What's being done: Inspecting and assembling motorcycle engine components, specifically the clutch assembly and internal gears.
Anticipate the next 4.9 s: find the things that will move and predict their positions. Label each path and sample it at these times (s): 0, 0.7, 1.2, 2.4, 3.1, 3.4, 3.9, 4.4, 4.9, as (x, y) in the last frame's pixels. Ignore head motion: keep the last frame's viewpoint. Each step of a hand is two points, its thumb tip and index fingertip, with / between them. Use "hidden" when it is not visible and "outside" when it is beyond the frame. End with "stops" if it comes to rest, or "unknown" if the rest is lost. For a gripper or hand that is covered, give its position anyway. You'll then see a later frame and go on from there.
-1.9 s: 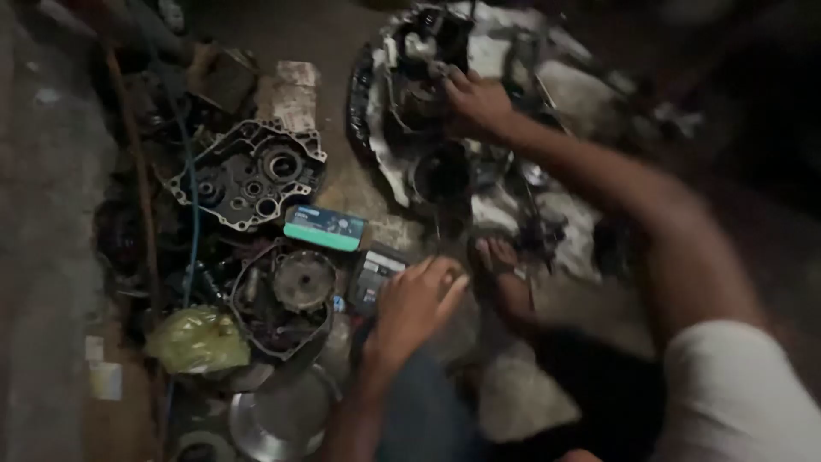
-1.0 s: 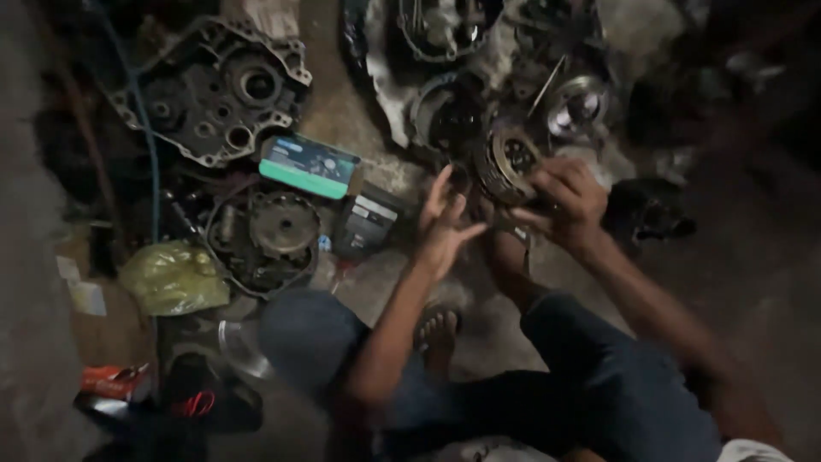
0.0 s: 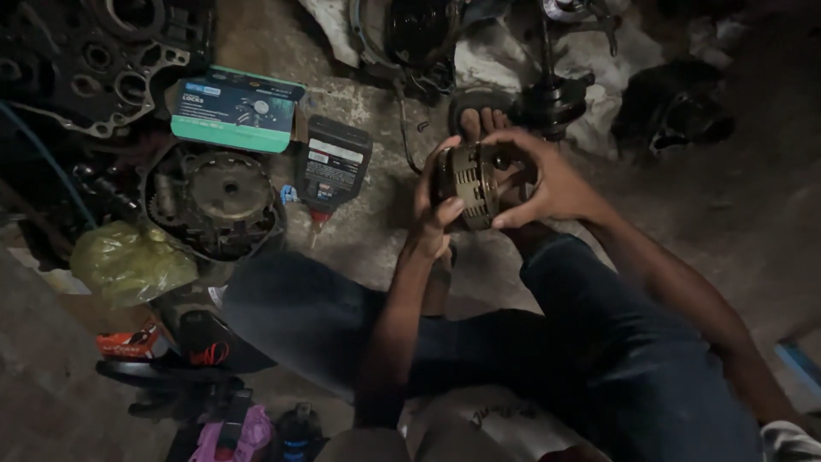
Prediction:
round clutch plate assembly: (467, 186) (454, 182) (460, 169) (487, 116) (458, 128) (450, 128) (465, 134) stops
small metal bushing: hidden (512, 152) hidden hidden (531, 93) (493, 130) (534, 112) (539, 113) (482, 143)
left hand: (461, 202)/(452, 137) (408, 190)/(460, 133) (457, 194)/(445, 122) (468, 111)/(472, 69) (415, 114)/(477, 73) (401, 113)/(453, 77) (415, 126)/(483, 65) (414, 125)/(479, 65) (421, 133)/(483, 79)
right hand: (497, 226)/(484, 142) (510, 168)/(495, 138) (483, 207)/(475, 123) (506, 138)/(508, 77) (524, 109)/(525, 78) (489, 146)/(495, 123) (540, 124)/(528, 112) (560, 112)/(547, 109) (485, 169)/(495, 150)

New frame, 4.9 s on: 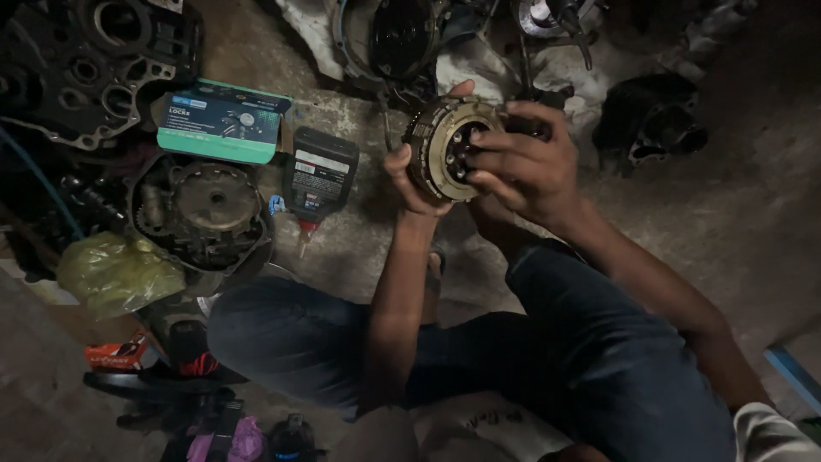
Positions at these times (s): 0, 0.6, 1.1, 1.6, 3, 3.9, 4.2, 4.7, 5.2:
round clutch plate assembly: (453, 149) (453, 149) (451, 147) (450, 139) (451, 128) (451, 130) (457, 128) (453, 131) (452, 144)
left hand: (406, 150)/(466, 93) (404, 155)/(460, 83) (411, 162)/(451, 83) (406, 138)/(443, 96) (400, 125)/(441, 119) (401, 130)/(439, 113) (406, 130)/(440, 113) (408, 130)/(439, 119) (415, 142)/(439, 121)
right hand: (471, 182)/(480, 163) (470, 167)/(474, 148) (466, 159)/(472, 135) (467, 157)/(467, 136) (472, 145)/(475, 126) (471, 148)/(468, 127) (472, 157)/(465, 142) (473, 156)/(473, 127) (467, 158)/(461, 138)

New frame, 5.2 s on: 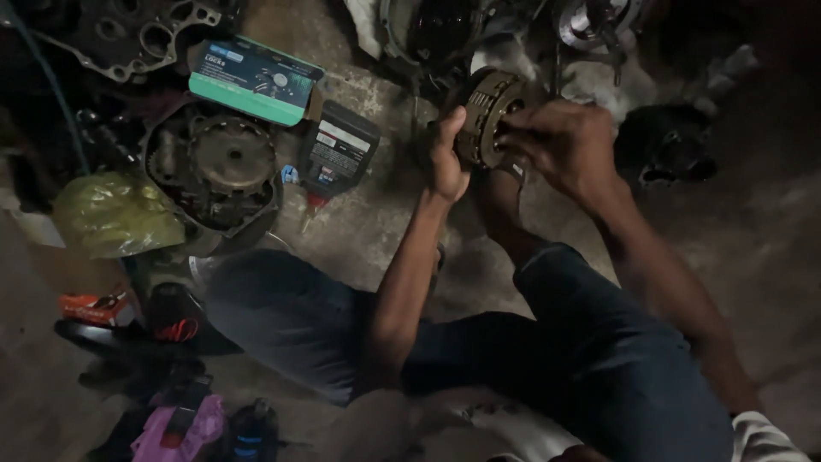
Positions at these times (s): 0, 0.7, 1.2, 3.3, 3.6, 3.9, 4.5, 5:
round clutch plate assembly: (494, 119) (511, 138) (472, 117) hidden hidden hidden hidden hidden
teal and blue cardboard box: (255, 81) (255, 81) (255, 81) (255, 81) (255, 81) (255, 81) (255, 81) (272, 43)
left hand: (456, 110)/(483, 97) (469, 120)/(495, 109) (415, 121)/(444, 90) (373, 282)/(363, 239) (355, 276)/(361, 237) (371, 284)/(376, 269) outside/(403, 458) (422, 267)/(412, 233)
right hand: (508, 134)/(509, 111) (505, 161)/(510, 89) (516, 136)/(524, 102) outside (423, 83)/(388, 88) (451, 131)/(458, 133) (390, 201)/(369, 181) (318, 82)/outside

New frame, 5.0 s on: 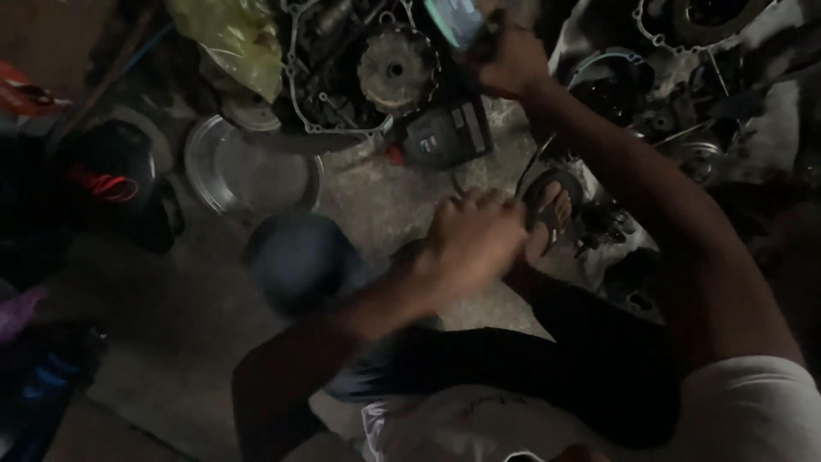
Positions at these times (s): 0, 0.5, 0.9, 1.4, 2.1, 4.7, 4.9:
clutch basket with ring gear: (396, 69) (396, 69) (396, 69) (396, 69) (396, 69) (531, 157) (524, 153)
teal and blue cardboard box: (458, 23) (465, 19) (481, 8) hidden hidden hidden hidden
dark oil bottle with red cap: (444, 135) (475, 125) (481, 146) (506, 107) hidden hidden hidden
yellow plastic bag: (231, 38) (231, 38) (231, 38) (231, 38) (231, 91) (285, 7) (285, 7)
left hand: (512, 243)/(512, 213) (456, 144)/(455, 96) (475, 169)/(450, 116) (491, 109)/(460, 68) (240, 105)/(184, 82) (505, 173)/(497, 143) (495, 163)/(487, 130)
right hand: (459, 74)/(490, 10) (462, 75)/(504, 5) (496, 56)/(511, 25) (536, 69)/outside outside unknown

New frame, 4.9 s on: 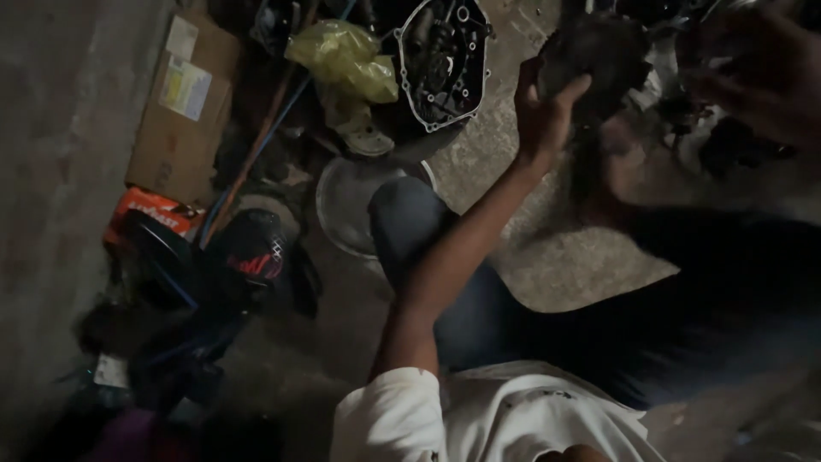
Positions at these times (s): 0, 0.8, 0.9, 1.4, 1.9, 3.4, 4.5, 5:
clutch basket with ring gear: (593, 67) (490, 105) (492, 106) (493, 103) (492, 102) (405, 186) (481, 136) (475, 143)
small metal bushing: hidden (522, 44) (526, 40) hidden hidden (569, 41) hidden hidden
left hand: (581, 77)/(559, 55) (527, 85)/(487, 44) (535, 77)/(498, 39) (561, 58)/(495, 5) (559, 64)/(501, 17) (452, 195)/(417, 159) (530, 115)/(485, 78) (517, 130)/(479, 93)
right hand: (689, 78)/(692, 44) (553, 35)/outside (547, 42)/outside (552, 35)/outside (538, 47)/(538, 16) (579, 37)/(563, 44) (535, 84)/(515, 62) (525, 84)/(514, 70)

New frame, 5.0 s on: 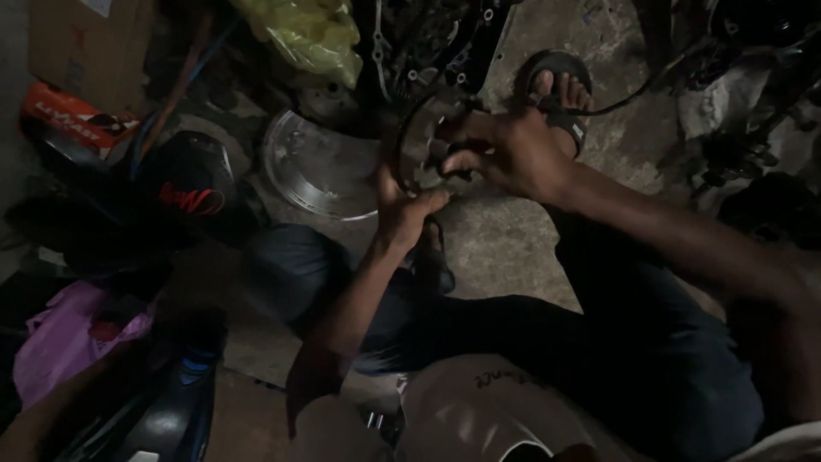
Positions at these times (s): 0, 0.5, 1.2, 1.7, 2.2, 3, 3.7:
clutch basket with ring gear: (440, 141) (471, 161) (470, 172) (465, 153) (468, 158) (482, 169) (489, 201)
left hand: (441, 195)/(419, 136) (459, 207)/(446, 154) (457, 209)/(454, 154) (444, 195)/(447, 147) (443, 205)/(439, 132) (456, 214)/(453, 130) (485, 226)/(481, 190)
right hand: (453, 165)/(450, 140) (478, 177)/(507, 166) (471, 181)/(476, 141) (461, 161)/(466, 119) (477, 172)/(475, 109) (487, 159)/(491, 122) (518, 188)/(524, 186)

